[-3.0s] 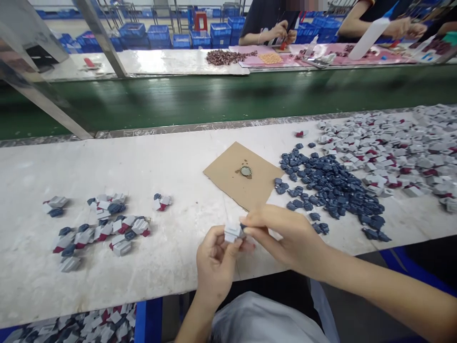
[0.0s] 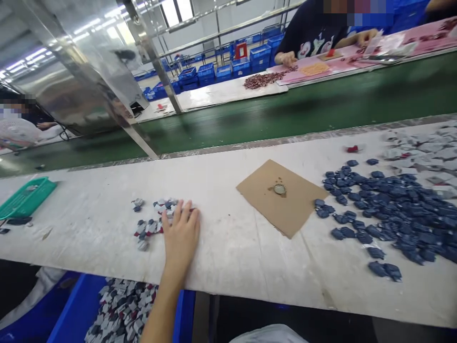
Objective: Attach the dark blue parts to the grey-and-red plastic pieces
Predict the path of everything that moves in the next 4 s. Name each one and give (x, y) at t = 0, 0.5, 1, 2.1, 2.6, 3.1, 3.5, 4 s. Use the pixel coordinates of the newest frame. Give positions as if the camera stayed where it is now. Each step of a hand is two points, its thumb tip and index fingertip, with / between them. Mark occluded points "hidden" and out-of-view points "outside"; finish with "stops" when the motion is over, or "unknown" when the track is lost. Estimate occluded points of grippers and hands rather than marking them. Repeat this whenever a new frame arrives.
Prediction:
grey-and-red plastic piece: hidden (306, 259) (265, 231) (243, 230) (248, 228) (241, 226) (253, 232) (257, 240)
dark blue plastic part: hidden hidden (388, 266) (280, 196) (288, 188) (278, 188) (272, 213) (265, 228)
left hand: (199, 220)/(202, 212) (307, 253)/(312, 243) (269, 227)/(269, 227) (239, 226)/(235, 225) (243, 227)/(234, 221) (241, 226)/(235, 225) (257, 232)/(249, 230) (260, 236)/(251, 232)

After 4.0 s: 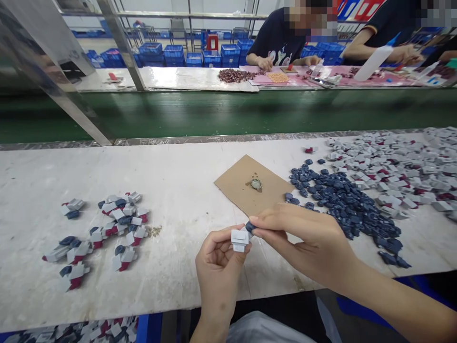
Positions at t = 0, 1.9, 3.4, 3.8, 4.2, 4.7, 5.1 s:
grey-and-red plastic piece: (241, 239) (146, 245) stops
dark blue plastic part: (251, 227) (151, 235) stops
grey-and-red plastic piece: hidden (446, 209) (214, 234) (212, 232) (212, 233) (219, 237) (237, 246)
dark blue plastic part: hidden hidden (302, 186) (269, 181) (258, 178) (257, 179) (249, 231)
left hand: (250, 238)/(240, 234) (291, 246)/(288, 231) (222, 234)/(218, 232) (218, 233)/(214, 230) (217, 232)/(214, 228) (227, 236)/(223, 234) (251, 246)/(240, 236)
right hand: (259, 229)/(248, 231) (430, 201)/(416, 200) (309, 187)/(301, 186) (271, 180)/(266, 182) (262, 179)/(254, 179) (260, 182)/(258, 180) (254, 231)/(249, 232)

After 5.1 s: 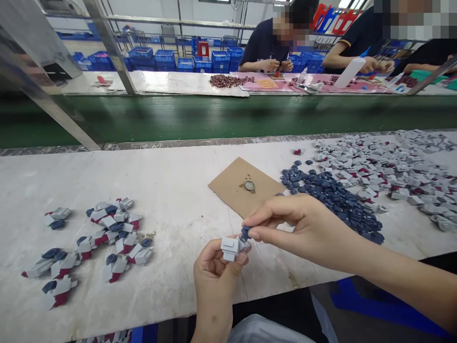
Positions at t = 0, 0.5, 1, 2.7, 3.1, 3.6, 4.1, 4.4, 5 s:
grey-and-red plastic piece: (233, 248) (231, 246) (234, 247) hidden (154, 239) stops
dark blue plastic part: (245, 232) (243, 233) (241, 238) hidden (159, 229) stops
grey-and-red plastic piece: hidden hidden hidden (395, 199) (314, 227) (230, 231) (223, 232) stops
dark blue plastic part: hidden hidden hidden hidden hidden hidden (315, 222) (315, 215) (248, 183)
left hand: (247, 247)/(236, 238) (246, 246)/(235, 239) (246, 247)/(236, 242) (300, 239)/(285, 225) (319, 233)/(308, 224) (240, 232)/(232, 226) (232, 234)/(222, 227) (229, 235)/(223, 229) (227, 235)/(224, 228)
right hand: (250, 232)/(244, 233) (250, 233)/(244, 235) (248, 242)/(245, 247) (405, 198)/(394, 191) (318, 236)/(315, 223) (322, 242)/(316, 225) (314, 223)/(312, 224) (312, 216)/(318, 217) (255, 184)/(246, 184)

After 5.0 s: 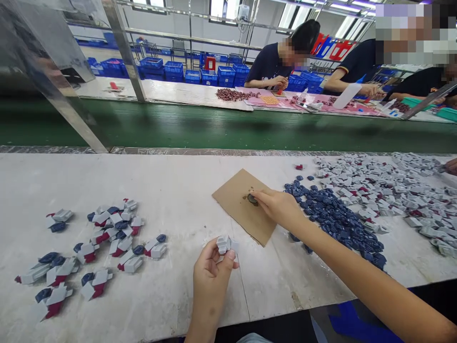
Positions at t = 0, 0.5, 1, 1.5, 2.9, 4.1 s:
grey-and-red plastic piece: (225, 245) (249, 260) (254, 265) (245, 252) hidden (146, 238)
dark blue plastic part: (252, 195) (265, 240) (261, 249) (253, 245) hidden (154, 234)
grey-and-red plastic piece: hidden hidden hidden hidden (375, 224) (223, 248)
left hand: (233, 248)/(229, 240) (262, 261)/(253, 254) (264, 267)/(258, 258) (257, 256)/(251, 248) (289, 253)/(280, 242) (227, 251)/(225, 249)
right hand: (260, 197)/(250, 196) (272, 242)/(266, 239) (271, 254)/(264, 252) (270, 244)/(257, 246) (378, 222)/(353, 231) (270, 201)/(261, 196)

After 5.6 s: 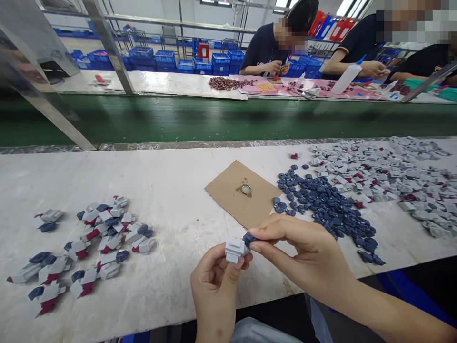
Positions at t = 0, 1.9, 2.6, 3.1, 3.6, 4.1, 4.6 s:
grey-and-red plastic piece: (236, 249) (160, 243) stops
dark blue plastic part: (249, 239) (165, 232) stops
grey-and-red plastic piece: hidden (404, 200) (245, 234) (232, 234) (231, 235) (230, 237) (228, 241)
dark blue plastic part: hidden (305, 236) (305, 236) (273, 198) (244, 188) (246, 221) (238, 228)
left hand: (244, 251)/(239, 246) (253, 242)/(245, 228) (247, 237)/(244, 234) (236, 240)/(234, 237) (234, 240)/(232, 238) (237, 241)/(234, 238) (238, 241)/(234, 236)
right hand: (256, 242)/(250, 242) (425, 198)/(389, 192) (311, 241)/(311, 226) (274, 201)/(269, 198) (252, 188)/(243, 185) (248, 222)/(241, 213) (243, 230)/(234, 224)

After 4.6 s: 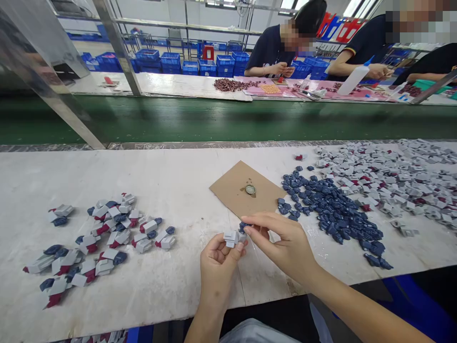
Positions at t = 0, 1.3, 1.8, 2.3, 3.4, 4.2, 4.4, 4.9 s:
grey-and-red plastic piece: (233, 239) (251, 248) hidden hidden hidden hidden hidden hidden
dark blue plastic part: (243, 227) (259, 259) hidden hidden hidden hidden hidden hidden
grey-and-red plastic piece: hidden hidden hidden (389, 214) (244, 239) (228, 232) stops
dark blue plastic part: hidden hidden hidden hidden (302, 217) (247, 207) stops
left hand: (243, 240)/(239, 235) (249, 252)/(247, 226) unknown
right hand: (248, 229)/(240, 223) (256, 201)/(236, 241) (400, 191)/(359, 188) (384, 223)/(388, 221) (292, 218)/(293, 219) (255, 185)/(249, 185) (263, 198)/(264, 197) (259, 211)/(253, 209)

